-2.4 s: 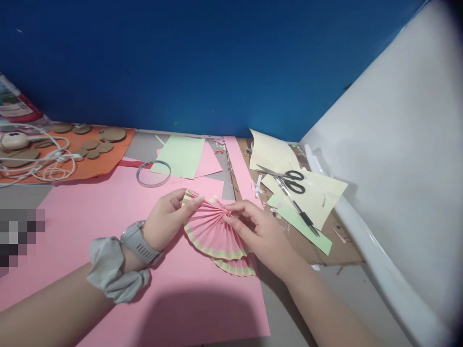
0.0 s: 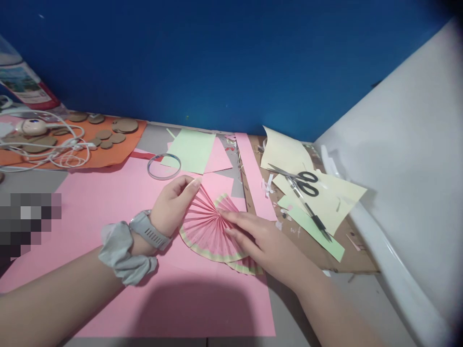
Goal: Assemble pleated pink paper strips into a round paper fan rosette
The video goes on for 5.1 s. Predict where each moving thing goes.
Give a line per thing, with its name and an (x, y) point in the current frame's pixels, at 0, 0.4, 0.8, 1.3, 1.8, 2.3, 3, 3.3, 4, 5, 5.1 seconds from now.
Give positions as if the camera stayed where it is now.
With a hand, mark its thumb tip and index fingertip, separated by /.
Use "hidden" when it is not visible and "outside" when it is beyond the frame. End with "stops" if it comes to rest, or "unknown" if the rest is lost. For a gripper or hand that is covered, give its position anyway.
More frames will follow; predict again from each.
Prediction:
pleated pink paper fan with yellow edge: (210, 232) (208, 234) (214, 245) (223, 204) (210, 179) (207, 182) (205, 181) (205, 182) (211, 183) (229, 221) (229, 226)
pleated pink paper fan with yellow edge: (247, 266) (247, 266) (247, 266) (247, 266) (235, 244) (225, 241) (226, 258) (221, 264) (244, 224) (273, 177) (266, 181)
left hand: (201, 180)/(199, 191) (202, 181)/(199, 191) (207, 184)/(209, 190) (200, 182)/(213, 190) (202, 178)/(203, 177) (197, 174)/(200, 179) (191, 174)/(195, 180) (192, 174)/(196, 180) (198, 176)/(202, 180) (241, 227)/(241, 209) (238, 223)/(238, 214)
right hand: (232, 228)/(216, 213) (232, 229)/(215, 214) (231, 229)/(221, 220) (246, 208)/(244, 213) (245, 215)/(250, 218) (234, 224)/(244, 219) (231, 253)/(237, 231) (230, 263)/(231, 240) (257, 212)/(253, 204) (265, 195)/(250, 193) (260, 198)/(246, 195)

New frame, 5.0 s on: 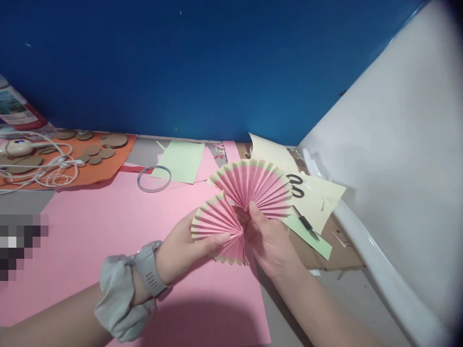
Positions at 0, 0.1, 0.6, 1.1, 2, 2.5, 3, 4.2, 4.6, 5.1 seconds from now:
pleated pink paper fan with yellow edge: (218, 229) (218, 235) (215, 239) (212, 239) (210, 238) (209, 241) (211, 237) (197, 221) (196, 220) (202, 235)
pleated pink paper fan with yellow edge: (253, 186) (248, 190) (243, 195) (238, 193) (233, 194) (231, 199) (227, 191) (212, 182) (211, 181) (218, 191)
left hand: (230, 235)/(230, 217) (226, 231)/(227, 222) (216, 211)/(210, 201) (209, 205)/(211, 201) (207, 203)/(209, 202) (207, 202)/(209, 199) (199, 196)/(204, 192) (179, 182)/(184, 181) (177, 181)/(183, 183) (192, 191)/(193, 197)
right hand: (251, 202)/(237, 201) (246, 205)/(234, 203) (236, 210)/(226, 203) (235, 208)/(228, 193) (234, 206)/(228, 195) (226, 214)/(221, 199) (245, 202)/(243, 196) (227, 218)/(219, 205) (224, 220)/(218, 213) (246, 203)/(239, 206)

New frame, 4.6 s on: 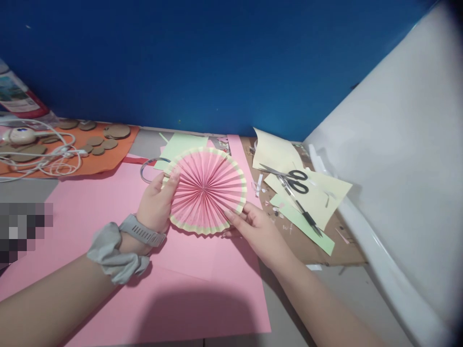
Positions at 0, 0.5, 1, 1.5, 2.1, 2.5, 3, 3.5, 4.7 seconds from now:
pleated pink paper fan with yellow edge: (198, 211) (204, 226) (202, 232) (204, 261) (201, 278) (204, 258) (195, 222) (212, 233) (213, 235)
pleated pink paper fan with yellow edge: (214, 173) (221, 183) (228, 187) (234, 203) (232, 218) (245, 210) (233, 221) (243, 209) (240, 194)
left hand: (180, 172)/(186, 175) (196, 182)/(196, 189) (196, 181)/(205, 180) (213, 200)/(223, 199) (223, 218)/(235, 216) (211, 198)/(212, 210) (192, 184)/(190, 191) (207, 201)/(205, 207) (213, 201)/(214, 205)
right hand: (227, 212)/(221, 206) (250, 195)/(242, 199) (231, 229)/(238, 186) (236, 211)/(233, 192) (223, 231)/(218, 227) (234, 215)/(220, 211) (217, 237)/(212, 207) (224, 220)/(226, 194) (245, 199)/(241, 193)

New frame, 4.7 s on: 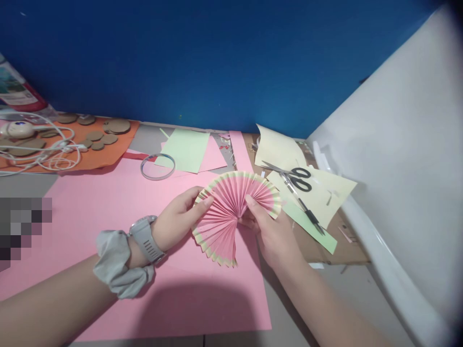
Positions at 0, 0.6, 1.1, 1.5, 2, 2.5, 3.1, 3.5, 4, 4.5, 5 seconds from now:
pleated pink paper fan with yellow edge: (216, 232) (210, 239) (203, 220) (196, 208) (197, 209) (194, 206) (201, 209) (201, 214) stops
pleated pink paper fan with yellow edge: (243, 192) (234, 197) (226, 182) (218, 171) (219, 171) (210, 179) (211, 179) (213, 183) (214, 182) (215, 186) (219, 188)
left hand: (215, 198)/(217, 203) (214, 196)/(213, 200) (197, 179)/(199, 184) (182, 169)/(185, 175) (178, 167)/(183, 171) (184, 168)/(183, 178) (185, 170)/(183, 181) (189, 173)/(184, 185) (192, 177)/(186, 187) (187, 179)/(179, 164) (204, 214)/(210, 192)
right hand: (248, 197)/(244, 191) (238, 203)/(236, 195) (245, 199)/(244, 201) (236, 206)/(229, 211) (229, 216)/(225, 220) (237, 214)/(239, 216) (237, 212)/(233, 214) (242, 205)/(238, 208) (227, 216)/(230, 205) (232, 213)/(230, 211) (225, 218)/(228, 216)

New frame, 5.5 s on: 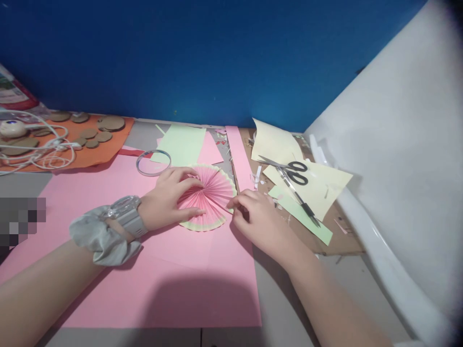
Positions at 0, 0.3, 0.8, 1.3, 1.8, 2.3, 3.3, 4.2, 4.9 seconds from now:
pleated pink paper fan with yellow edge: (200, 210) (201, 210) (200, 211) (201, 210) (200, 211) (200, 210) (210, 251) (204, 246) (204, 243)
pleated pink paper fan with yellow edge: (214, 182) (215, 183) (214, 184) (214, 184) (214, 184) (214, 183) (205, 206) (202, 202) (203, 199)
left hand: (204, 212)/(204, 188) (205, 212)/(206, 188) (205, 213)/(207, 188) (205, 213)/(205, 188) (206, 215)/(206, 188) (206, 216)/(205, 188) (165, 219)/(174, 219) (160, 245)/(166, 244) (165, 230)/(166, 220)
right hand: (241, 210)/(230, 212) (238, 210)/(234, 214) (234, 209)/(228, 218) (238, 211)/(226, 217) (235, 217)/(227, 220) (229, 215)/(229, 222) (244, 213)/(242, 220) (242, 214)/(238, 219) (242, 214)/(237, 218)

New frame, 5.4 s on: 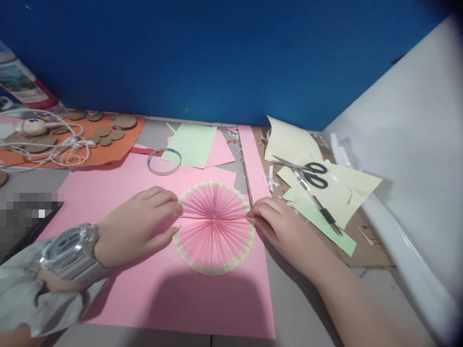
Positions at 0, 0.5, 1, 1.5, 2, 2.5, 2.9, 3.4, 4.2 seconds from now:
pleated pink paper fan with yellow edge: (214, 246) (214, 244) (216, 256) (216, 255) (217, 257) (218, 257) (218, 255) (218, 257) (217, 247)
left hand: (177, 225)/(183, 217) (176, 216)/(178, 216) (179, 230)/(178, 236) (176, 242)/(180, 244) (177, 251)/(174, 246) (187, 251)/(179, 247) (176, 257)/(177, 256) (182, 250)/(180, 252) (170, 241)/(188, 243)

